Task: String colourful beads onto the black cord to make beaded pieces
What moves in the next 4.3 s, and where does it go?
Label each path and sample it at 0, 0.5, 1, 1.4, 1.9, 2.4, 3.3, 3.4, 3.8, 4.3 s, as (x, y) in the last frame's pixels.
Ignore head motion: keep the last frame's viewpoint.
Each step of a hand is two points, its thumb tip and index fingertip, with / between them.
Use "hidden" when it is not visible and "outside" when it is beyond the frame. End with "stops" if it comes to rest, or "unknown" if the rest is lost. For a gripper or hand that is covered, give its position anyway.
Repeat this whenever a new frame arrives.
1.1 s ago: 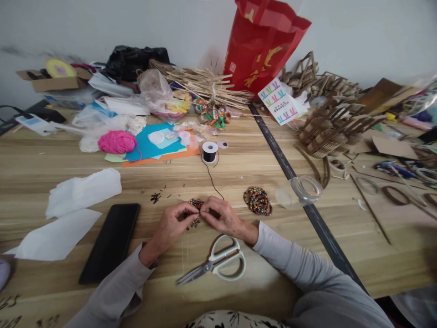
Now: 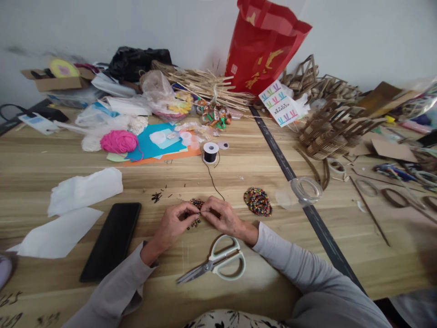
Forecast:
left hand: (198, 215)/(199, 215) (198, 215)/(199, 215) (199, 216)/(198, 216) (198, 216)/(197, 215) (197, 214)/(197, 217) (198, 214)/(198, 218) (197, 214)/(197, 217) (197, 213)/(197, 217) (197, 214)/(197, 217) (190, 217)/(189, 219)

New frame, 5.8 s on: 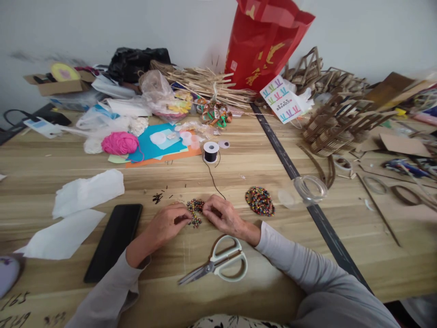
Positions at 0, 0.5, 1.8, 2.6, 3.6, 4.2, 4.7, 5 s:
left hand: (190, 218)/(192, 222) (192, 220)/(194, 223) (197, 217)/(198, 215) stops

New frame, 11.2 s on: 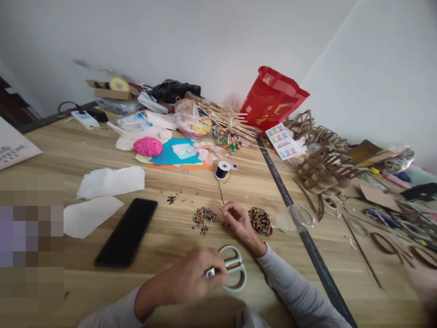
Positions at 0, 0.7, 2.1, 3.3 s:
black cord with strung beads: (223, 200) (224, 199) (231, 209) (231, 209)
right hand: (223, 212)/(224, 215) (218, 219)/(218, 222) (164, 309)/(149, 283) (200, 229)/(195, 206)

